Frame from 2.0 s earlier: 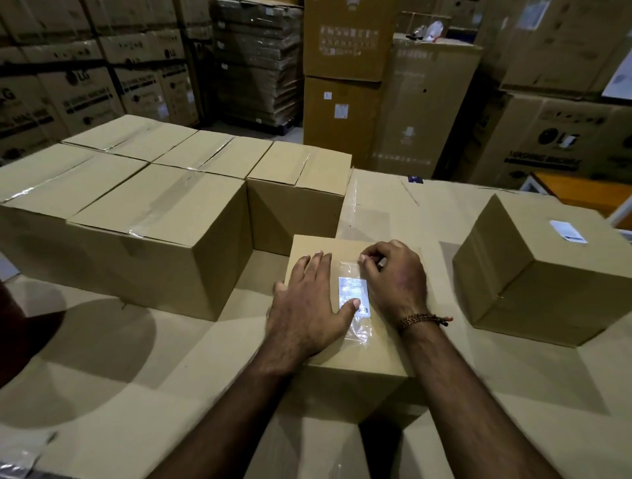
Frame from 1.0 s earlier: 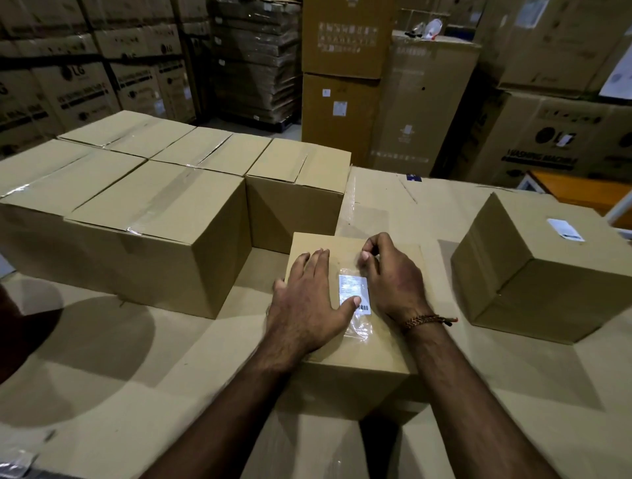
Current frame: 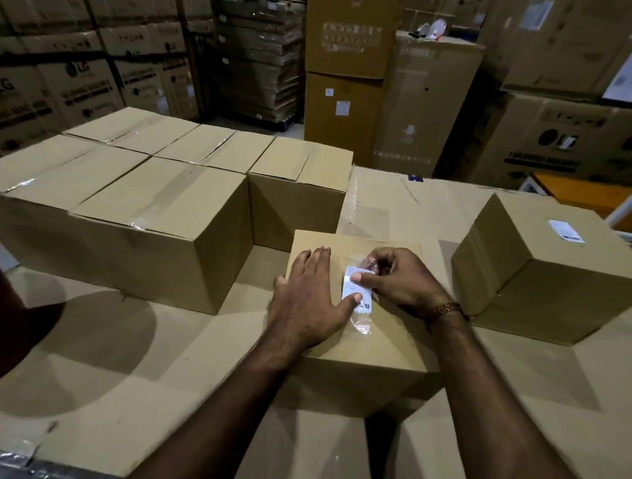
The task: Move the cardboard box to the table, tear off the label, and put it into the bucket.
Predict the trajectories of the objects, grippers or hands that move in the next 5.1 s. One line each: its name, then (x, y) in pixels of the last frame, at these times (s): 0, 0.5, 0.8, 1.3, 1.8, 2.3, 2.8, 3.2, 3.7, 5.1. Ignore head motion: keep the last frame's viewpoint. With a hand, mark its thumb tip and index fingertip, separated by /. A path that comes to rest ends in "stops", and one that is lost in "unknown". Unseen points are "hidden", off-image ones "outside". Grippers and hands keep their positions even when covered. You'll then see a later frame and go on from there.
brown cardboard box: (355, 326) (356, 327) (355, 326) (356, 326) (357, 326) (364, 326) (372, 329) (372, 328) (373, 317) (373, 317)
white barcode label with clear tape: (358, 289) (357, 291) (357, 287) (360, 291) (355, 289) (356, 290) (358, 289) (374, 275) (312, 275) outside
left hand: (359, 290)/(325, 242) (357, 289)/(326, 242) (357, 288)/(325, 240) (349, 325)/(325, 247) (337, 329)/(325, 253) (323, 291)/(326, 253) (323, 291)/(326, 254) (325, 291)/(328, 254) (299, 274)/(300, 281) outside
right hand: (353, 277)/(363, 275) (368, 310)/(370, 277) (358, 310)/(373, 304) (353, 310)/(359, 302) (355, 308)/(353, 294) (354, 312)/(353, 293) (364, 303)/(362, 291) (375, 292)/(370, 305) (321, 290)/(317, 293) outside

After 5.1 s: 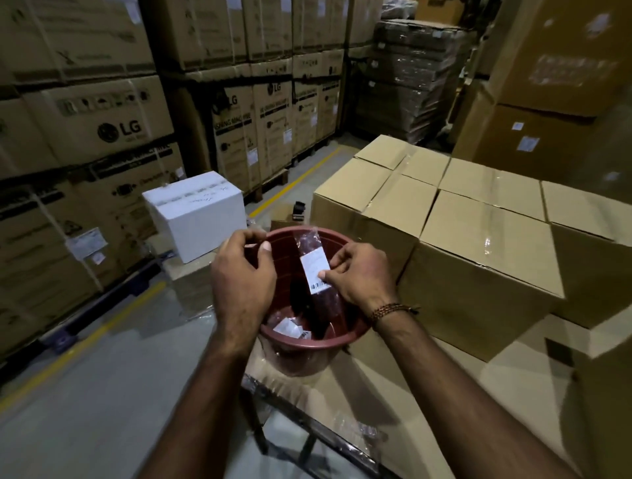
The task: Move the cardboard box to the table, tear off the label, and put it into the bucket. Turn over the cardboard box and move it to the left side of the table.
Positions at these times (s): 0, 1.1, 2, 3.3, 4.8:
brown cardboard box: (607, 405) (607, 405) (607, 405) outside (558, 334)
white barcode label with clear tape: (316, 271) (312, 329) hidden hidden hidden
left hand: (262, 241)/(261, 235) (392, 237)/(390, 225) outside outside (574, 322)/(578, 275)
right hand: (315, 278)/(334, 273) (434, 262)/(438, 263) outside outside outside

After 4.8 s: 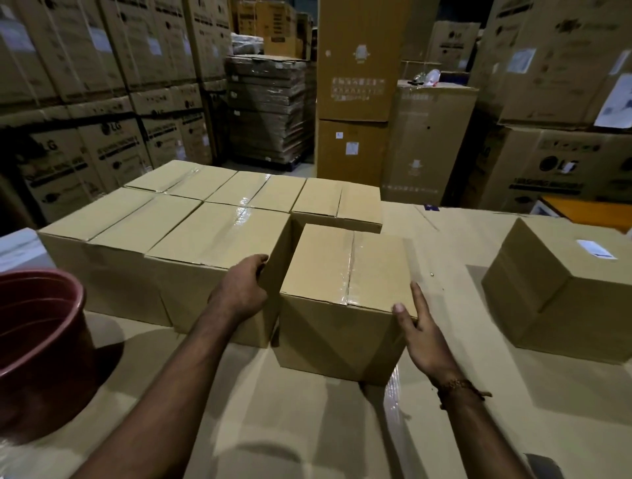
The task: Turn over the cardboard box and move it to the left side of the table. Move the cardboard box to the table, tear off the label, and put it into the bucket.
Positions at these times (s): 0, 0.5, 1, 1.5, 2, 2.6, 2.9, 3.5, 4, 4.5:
brown cardboard box: (346, 301) (331, 286) (329, 285) (323, 283) (328, 286) (308, 282) stops
brown cardboard box: (565, 288) (565, 288) (565, 288) (565, 288) (565, 288) (565, 288) (565, 288) (566, 288) (558, 292) (535, 338)
left hand: (260, 293)/(265, 252) (270, 283)/(268, 253) (267, 279)/(267, 258) (257, 283)/(264, 266) (316, 256)/(313, 228) (425, 256)/(418, 235) (511, 264)/(496, 247) (583, 265)/(561, 273) (569, 268)/(561, 280) (524, 316)/(511, 314)
right hand: (399, 302)/(415, 278) (374, 284)/(392, 263) (372, 283)/(390, 265) (370, 281)/(389, 265) (371, 280)/(393, 263) (499, 308)/(503, 302) (603, 293)/(601, 291) outside outside outside

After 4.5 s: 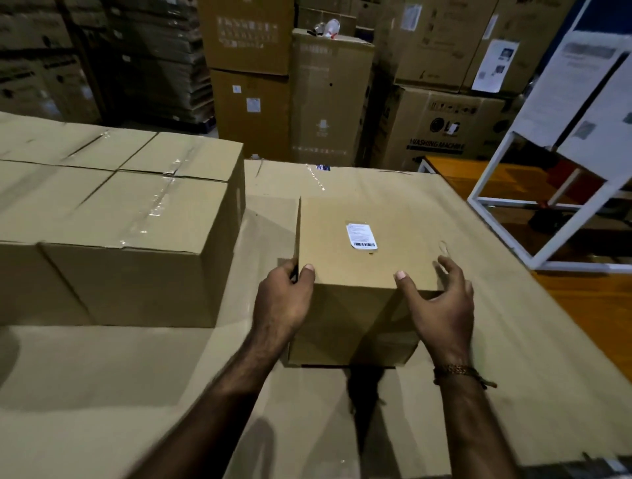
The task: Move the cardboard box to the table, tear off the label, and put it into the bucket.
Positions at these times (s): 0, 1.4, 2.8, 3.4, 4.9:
brown cardboard box: (360, 281) (304, 342) (302, 340) (302, 341) (298, 345)
white barcode label: (361, 236) (299, 296) stops
left hand: (307, 261)/(308, 261) (295, 303)/(258, 258) (297, 305)/(258, 258) (297, 305)/(258, 258) (303, 324)/(260, 258)
right hand: (403, 272)/(442, 257) (310, 282)/(309, 282) (320, 273)/(316, 279) (301, 288)/(309, 262) (293, 318)/(300, 292)

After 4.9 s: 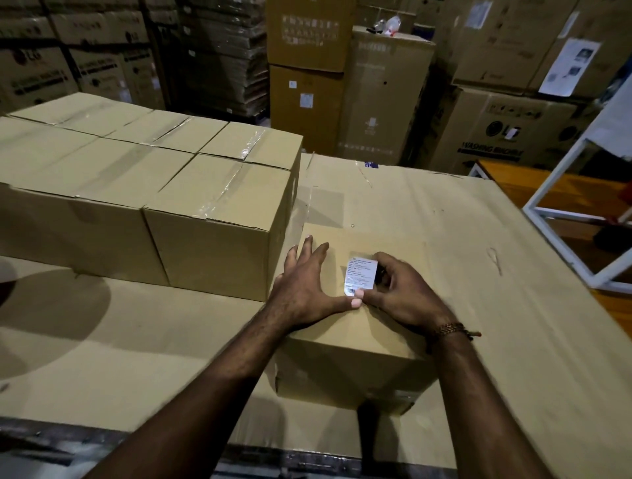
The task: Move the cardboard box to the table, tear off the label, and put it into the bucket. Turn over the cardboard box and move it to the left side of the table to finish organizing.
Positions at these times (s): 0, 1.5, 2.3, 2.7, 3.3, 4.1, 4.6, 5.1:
brown cardboard box: (354, 321) (354, 319) (300, 321) stops
white barcode label: (360, 277) (388, 292) (43, 358) outside outside outside outside hidden
left hand: (363, 301)/(324, 240) (351, 314)/(323, 252) (76, 364)/(77, 329) outside outside outside outside outside
right hand: (354, 294)/(360, 274) (356, 294)/(357, 288) (172, 309)/(199, 286) outside/(17, 300) outside outside outside (77, 290)/(85, 290)

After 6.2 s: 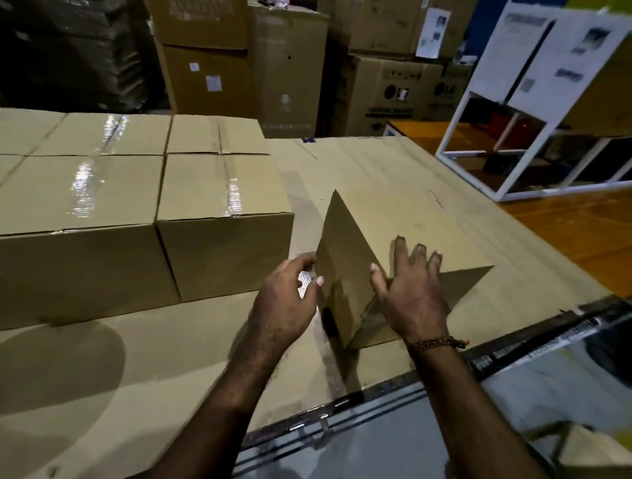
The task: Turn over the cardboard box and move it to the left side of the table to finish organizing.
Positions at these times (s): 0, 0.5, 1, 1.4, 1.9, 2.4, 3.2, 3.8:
brown cardboard box: (395, 269) (419, 245) (420, 206) (389, 237) (364, 210) (323, 179) (307, 167) (306, 166)
left hand: (322, 277)/(317, 255) (397, 264)/(368, 264) (401, 215)/(367, 202) (371, 231)/(346, 220) (341, 198)/(329, 185) (278, 147)/(270, 139) (258, 152)/(257, 144) (259, 153)/(259, 145)
right hand: (377, 263)/(407, 235) (486, 212)/(487, 204) (500, 185)/(488, 178) (445, 229)/(449, 201) (391, 219)/(401, 187) (349, 183)/(358, 158) (331, 165)/(339, 142) (330, 165)/(336, 141)

